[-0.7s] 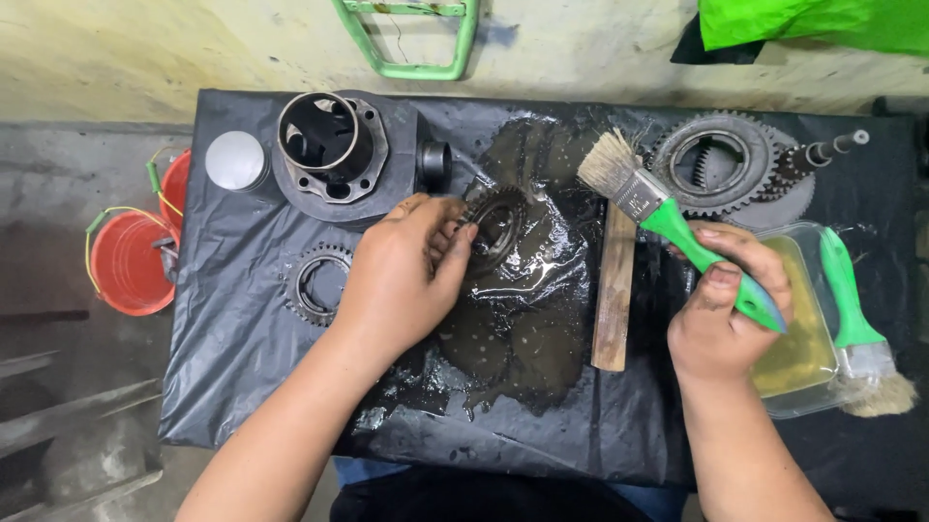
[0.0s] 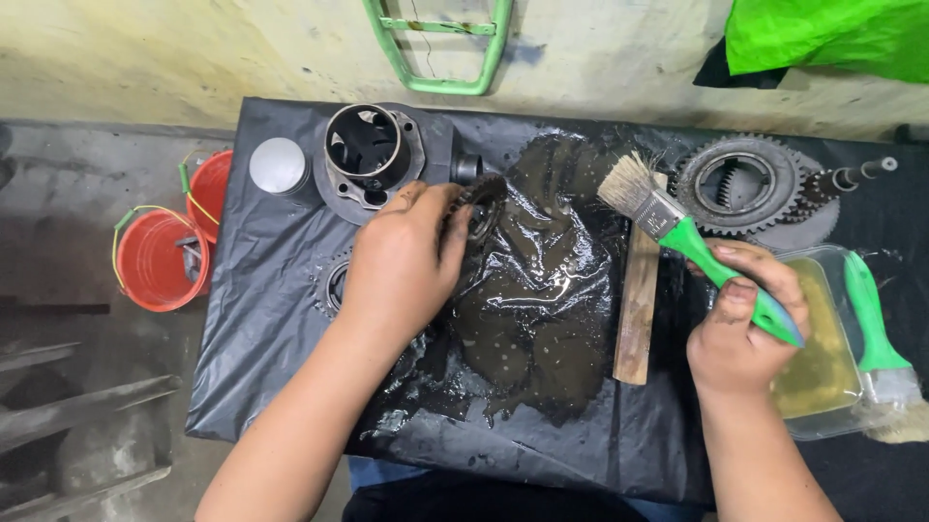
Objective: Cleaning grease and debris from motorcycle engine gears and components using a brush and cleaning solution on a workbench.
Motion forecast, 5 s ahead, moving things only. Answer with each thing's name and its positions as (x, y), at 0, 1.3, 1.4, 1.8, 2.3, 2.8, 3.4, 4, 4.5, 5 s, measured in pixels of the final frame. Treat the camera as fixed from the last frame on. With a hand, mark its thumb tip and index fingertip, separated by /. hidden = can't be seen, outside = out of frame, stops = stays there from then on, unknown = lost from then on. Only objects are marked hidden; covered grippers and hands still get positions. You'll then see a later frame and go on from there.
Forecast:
green-handled paintbrush: (688, 244) (597, 265) (592, 277) (570, 294) (612, 219) (555, 239) (519, 274) (581, 240) (571, 250) (550, 259)
left hand: (461, 215)/(456, 194) (469, 255)/(480, 177) (464, 261)/(481, 173) (438, 244)/(479, 170) (539, 320)/(529, 292) (560, 354)/(586, 310) (551, 365)/(544, 341) (461, 249)/(468, 195) (431, 247)/(473, 188) (428, 244)/(471, 187)
right hand: (740, 285)/(728, 262) (604, 303)/(607, 277) (597, 321)/(594, 284) (575, 342)/(563, 304) (621, 253)/(621, 236) (569, 278)/(566, 255) (538, 317)/(535, 299) (614, 262)/(597, 250) (580, 272)/(574, 268) (568, 298)/(560, 280)

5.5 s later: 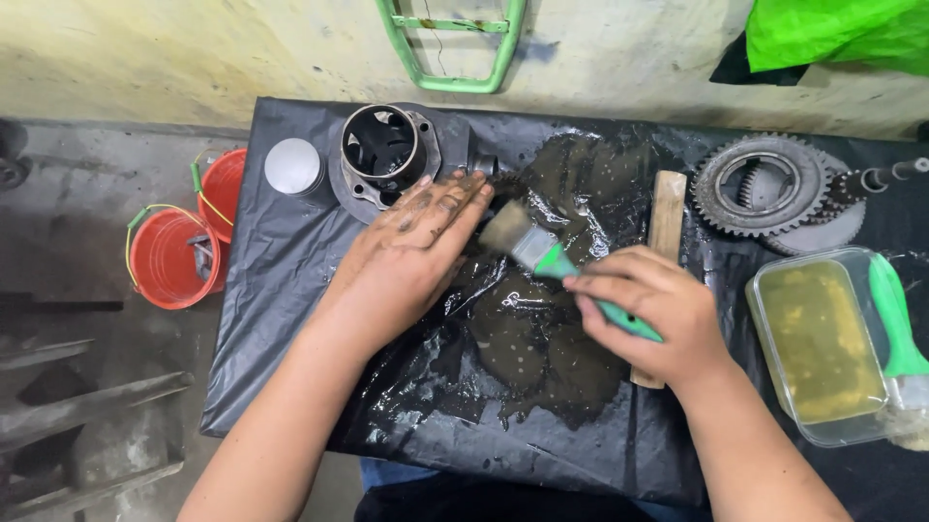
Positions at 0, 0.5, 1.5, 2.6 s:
green-handled paintbrush: (560, 267) (586, 244) (623, 235) (586, 257)
left hand: (453, 249)/(486, 189) (461, 242)/(489, 186) (485, 235)/(500, 201) (483, 223)/(497, 192)
right hand: (575, 303)/(570, 288) (599, 270)/(597, 265) (650, 260)/(646, 252) (605, 273)/(597, 268)

